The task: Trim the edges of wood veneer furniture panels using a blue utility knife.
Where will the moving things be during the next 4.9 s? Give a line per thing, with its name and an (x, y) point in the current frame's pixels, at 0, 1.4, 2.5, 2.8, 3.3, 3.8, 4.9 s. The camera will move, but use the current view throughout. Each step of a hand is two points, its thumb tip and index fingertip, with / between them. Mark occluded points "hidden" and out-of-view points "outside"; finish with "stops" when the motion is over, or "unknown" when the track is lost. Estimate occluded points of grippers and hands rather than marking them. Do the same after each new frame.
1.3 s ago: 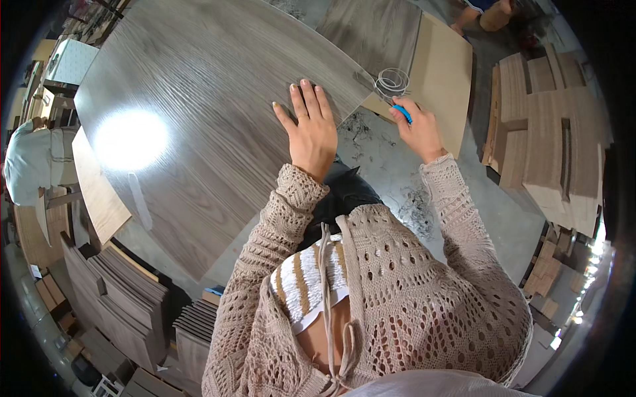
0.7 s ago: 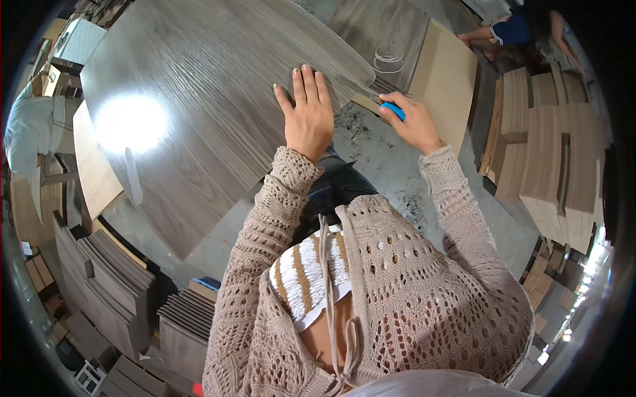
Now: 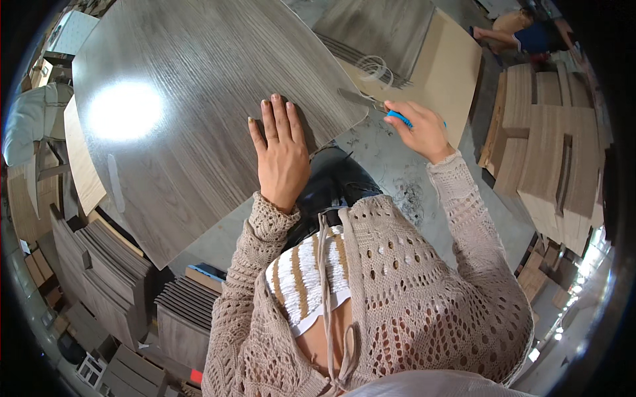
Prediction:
large grey wood-grain panel: (204, 99) (204, 99) (180, 80) (190, 66) (199, 69) (199, 69) (166, 112)
blue utility knife: (394, 115) outside (294, 120) (321, 59) (347, 26) outside outside
left hand: (291, 143)/(287, 104) (293, 207)/(286, 173) (148, 206)/(137, 189) (176, 142)/(143, 142) (293, 67)/(285, 35) (297, 91)/(298, 51) (233, 215)/(213, 209)
right hand: (389, 118)/(390, 105) outside (277, 136)/(289, 130) (318, 70)/(324, 52) (345, 30)/(352, 24) outside outside

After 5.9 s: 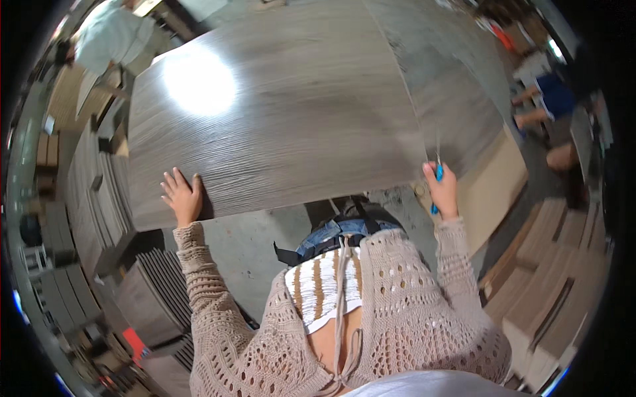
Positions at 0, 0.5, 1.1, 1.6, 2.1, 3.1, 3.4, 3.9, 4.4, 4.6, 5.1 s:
large grey wood-grain panel: (278, 109) (294, 124) (272, 133) stops
blue utility knife: (438, 174) (409, 213) (431, 189) (441, 201) (431, 139) (380, 18) (405, 47) (386, 49) (385, 35) (384, 36) (398, 61)
left hand: (199, 177)/(181, 165) (359, 189)/(357, 149) (346, 182)/(362, 152) (346, 184)/(359, 152) (348, 183)/(358, 156) (334, 240)/(346, 210) (342, 254)/(344, 213) (297, 229)/(309, 202) unknown
right hand: (424, 167)/(430, 167) (405, 216)/(412, 204) (426, 190)/(432, 184) (435, 201)/(439, 193) (425, 140)/(429, 134) (380, 18)/(385, 18) (391, 24)/(387, 33) (373, 25)/(374, 39) (373, 9)/(377, 24) (372, 7)/(372, 19) (377, 31)/(382, 46)

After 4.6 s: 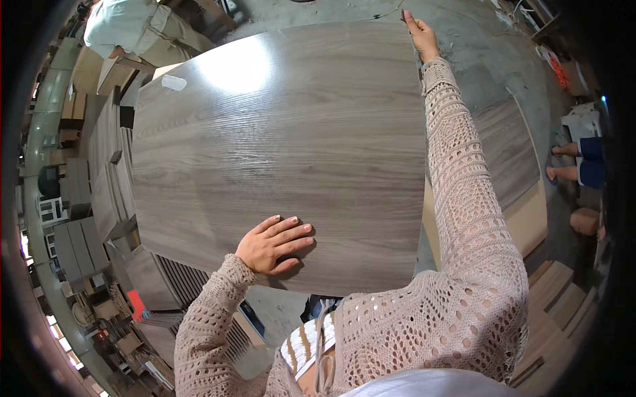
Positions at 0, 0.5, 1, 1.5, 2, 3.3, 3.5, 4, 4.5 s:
large grey wood-grain panel: (283, 149) (283, 149) (283, 149) (283, 149) (283, 149) (283, 149) (277, 136) (264, 120) (271, 108)
blue utility knife: (415, 50) (425, 86) (438, 127) (447, 174) (452, 223) (389, 262) (386, 264) (398, 252) hidden
left hand: (296, 261)/(311, 239) (294, 257)/(309, 234) (289, 247)/(304, 226) (295, 241)/(308, 218) (297, 231)/(312, 208) (323, 194)/(332, 171) (295, 184)/(297, 164) (149, 192)/(147, 195) (186, 220)/(182, 225)
right hand: (404, 16)/(404, 28) (405, 50)/(410, 66) (406, 112)/(412, 125) (408, 124)/(419, 138) (414, 201)/(424, 211) (381, 224)/(388, 226) (377, 226)/(383, 228) (397, 218)/(396, 223) (444, 128)/(443, 137)

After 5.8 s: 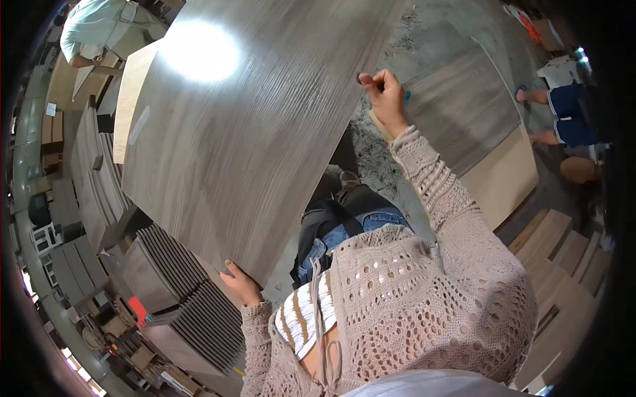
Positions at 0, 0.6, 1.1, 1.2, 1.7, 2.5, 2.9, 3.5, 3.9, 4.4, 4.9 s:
large grey wood-grain panel: (253, 109) (260, 114) (260, 114) (260, 114) (260, 114) (260, 114) (254, 102) (246, 116) (224, 125) stops
blue utility knife: (405, 95) hidden hidden hidden (411, 153) (375, 265) (356, 245) (383, 203) (391, 129) (399, 127) (407, 125)
left hand: (227, 262)/(227, 264) (273, 195)/(261, 165) (282, 148)/(273, 110) (281, 147)/(273, 109) (285, 136)/(276, 101) (292, 122)/(279, 86) (197, 148)/(194, 131) (166, 200)/(161, 198) (195, 237)/(185, 238) (190, 238)/(189, 239) (201, 234)/(207, 237)
right hand: (360, 79)/(375, 85) outside/(380, 10) (367, 25)/(378, 37) (365, 40)/(378, 54) (361, 128)/(377, 136) (331, 243)/(348, 247) (394, 226)/(381, 222) (430, 165)/(409, 170) (404, 69)/(398, 89) (368, 64)/(383, 74) (379, 76)/(386, 92)

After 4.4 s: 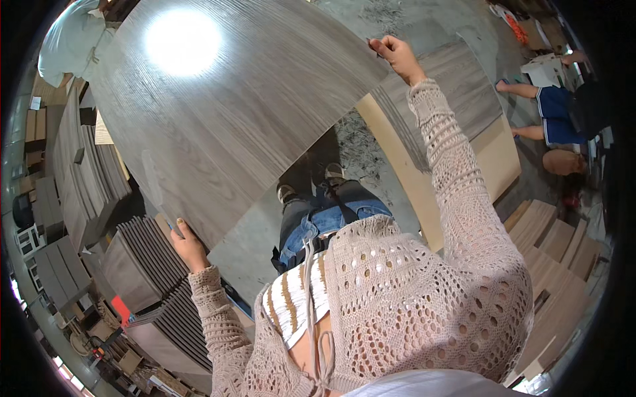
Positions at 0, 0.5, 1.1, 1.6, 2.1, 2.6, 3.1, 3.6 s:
large grey wood-grain panel: (229, 89) (227, 91) (232, 72) (214, 84) (202, 93) (196, 102) (184, 124) (184, 124)
blue utility knife: (397, 103) (405, 102) (393, 115) (380, 127) (350, 181) (309, 229) (362, 250) (359, 234)
left hand: (180, 220)/(178, 222) (191, 215)/(197, 219) (225, 192)/(229, 187) (240, 188)/(229, 183) (263, 173)/(267, 164) (272, 169)/(269, 162) (208, 179)/(200, 171) (223, 148)/(188, 109)
right hand: (370, 44)/(382, 55) (381, 54)/(385, 71) (381, 22)/(388, 39) (344, 79)/(356, 95) (311, 135)/(327, 147) (277, 214)/(292, 219) (401, 222)/(380, 230) (366, 214)/(358, 216)

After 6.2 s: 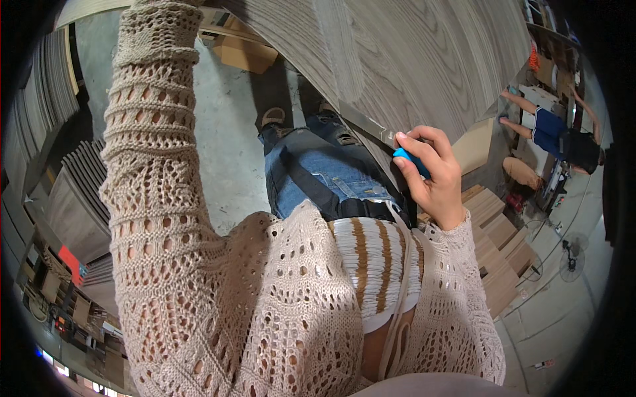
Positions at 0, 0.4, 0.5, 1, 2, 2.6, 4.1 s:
large grey wood-grain panel: (407, 45) (407, 45) (407, 45) (435, 18) outside outside (507, 59)
blue utility knife: (403, 156) (430, 140) (451, 140) (455, 139) (467, 117) (462, 137) (510, 83)
right hand: (400, 159)/(402, 138) (411, 144)/(425, 120) (429, 134)/(447, 116) (452, 126)/(452, 118) (463, 106)/(452, 101) (474, 123)/(464, 115) (509, 70)/(502, 67)

